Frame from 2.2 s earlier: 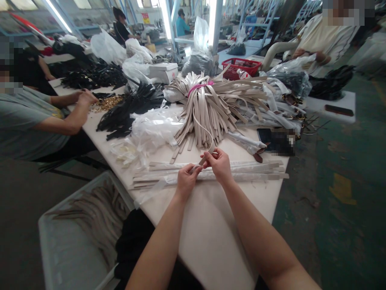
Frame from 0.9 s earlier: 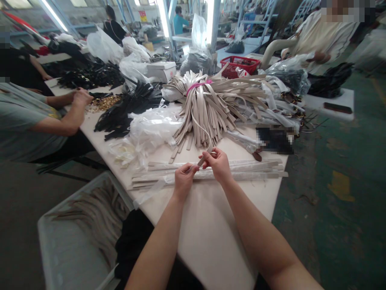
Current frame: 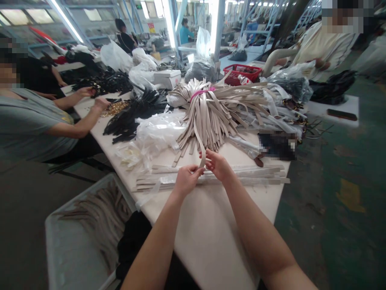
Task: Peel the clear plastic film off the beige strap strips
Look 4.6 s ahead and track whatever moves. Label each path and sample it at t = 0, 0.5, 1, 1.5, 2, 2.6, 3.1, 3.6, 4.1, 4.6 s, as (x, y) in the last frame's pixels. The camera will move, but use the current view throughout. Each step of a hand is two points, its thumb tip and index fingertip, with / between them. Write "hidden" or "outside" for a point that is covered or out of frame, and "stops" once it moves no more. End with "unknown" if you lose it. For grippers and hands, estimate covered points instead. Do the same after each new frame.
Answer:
beige strap strip: (202, 147) (202, 153) (234, 175) (242, 182) (234, 180) (229, 179) (227, 184) (211, 183) stops
clear plastic film sleeve: (163, 184) (152, 196) (151, 206) (154, 204) (158, 200) (163, 198) (177, 194) (203, 184) stops
left hand: (204, 169)/(203, 174) (200, 178)/(201, 183) (209, 194)/(204, 189) (208, 182)/(208, 179) (212, 182)/(211, 180) (218, 181)/(217, 180) (223, 181)/(227, 168) (199, 184)/(203, 179) (208, 184)/(208, 180) (220, 185)/(218, 174)
right hand: (204, 153)/(201, 156) (197, 176)/(197, 175) (218, 182)/(216, 176) (232, 179)/(225, 176) (247, 175)/(240, 173) (238, 176)/(233, 175) (238, 178)/(236, 181) (272, 174)/(272, 175) (276, 177)/(279, 177) (284, 175)/(287, 172)

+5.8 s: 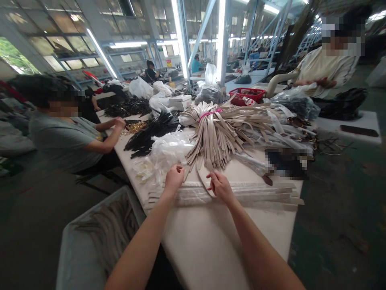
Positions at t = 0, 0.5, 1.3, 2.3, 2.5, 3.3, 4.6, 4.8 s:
beige strap strip: (200, 176) (204, 178) (211, 176) (212, 176) (212, 176) (201, 181) (197, 175) (196, 175)
clear plastic film sleeve: (181, 161) (188, 158) (196, 175) (195, 174) (196, 175) (194, 179) (191, 171) (190, 172)
left hand: (183, 167)/(183, 169) (195, 164)/(195, 169) (209, 193)/(208, 195) (206, 188)/(207, 187) (206, 186)/(206, 187) (192, 180)/(193, 182) (202, 182)/(202, 186) (200, 180)/(201, 184)
right hand: (210, 174)/(207, 180) (216, 170)/(213, 174) (205, 187)/(205, 189) (205, 182)/(209, 192) (205, 181)/(209, 191) (207, 182)/(206, 190) (206, 185)/(209, 193) (207, 186)/(210, 194)

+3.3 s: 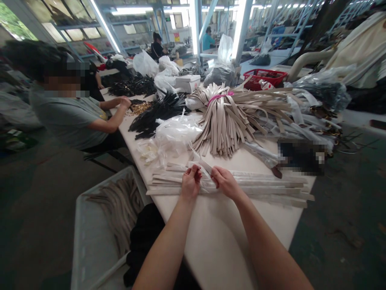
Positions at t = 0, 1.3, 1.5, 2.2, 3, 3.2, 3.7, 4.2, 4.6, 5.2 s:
beige strap strip: (206, 168) (203, 162) (202, 162) (205, 161) (208, 165) (209, 170) (210, 173) (206, 172) (213, 168) (219, 168)
clear plastic film sleeve: (199, 165) (197, 157) (196, 157) (197, 157) (198, 160) (198, 163) (193, 160) (185, 168) (188, 169) (191, 172)
left hand: (196, 166)/(197, 168) (207, 169)/(207, 173) (206, 167)/(206, 171) (211, 167)/(211, 172) (213, 171)/(213, 177) (217, 176)/(216, 183) (183, 158)/(186, 155) (139, 157)/(135, 155) (220, 171)/(223, 171) (216, 170)/(217, 170)
right hand: (213, 169)/(211, 178) (212, 172)/(214, 181) (212, 173)/(214, 182) (218, 172)/(219, 177) (224, 174)/(219, 161) (228, 177)/(221, 168) (239, 179)/(240, 183) (237, 174)/(240, 178) (237, 168)/(232, 164) (234, 166)/(228, 155)

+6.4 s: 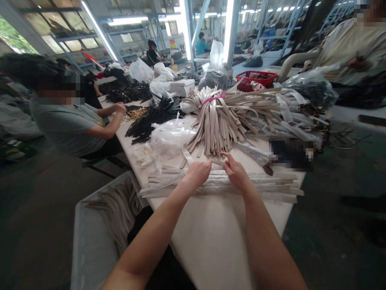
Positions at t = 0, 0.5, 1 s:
clear plastic film sleeve: (180, 179) (179, 178) (188, 172)
right hand: (223, 166)/(218, 155) (223, 166)/(217, 156) (230, 173)/(223, 164)

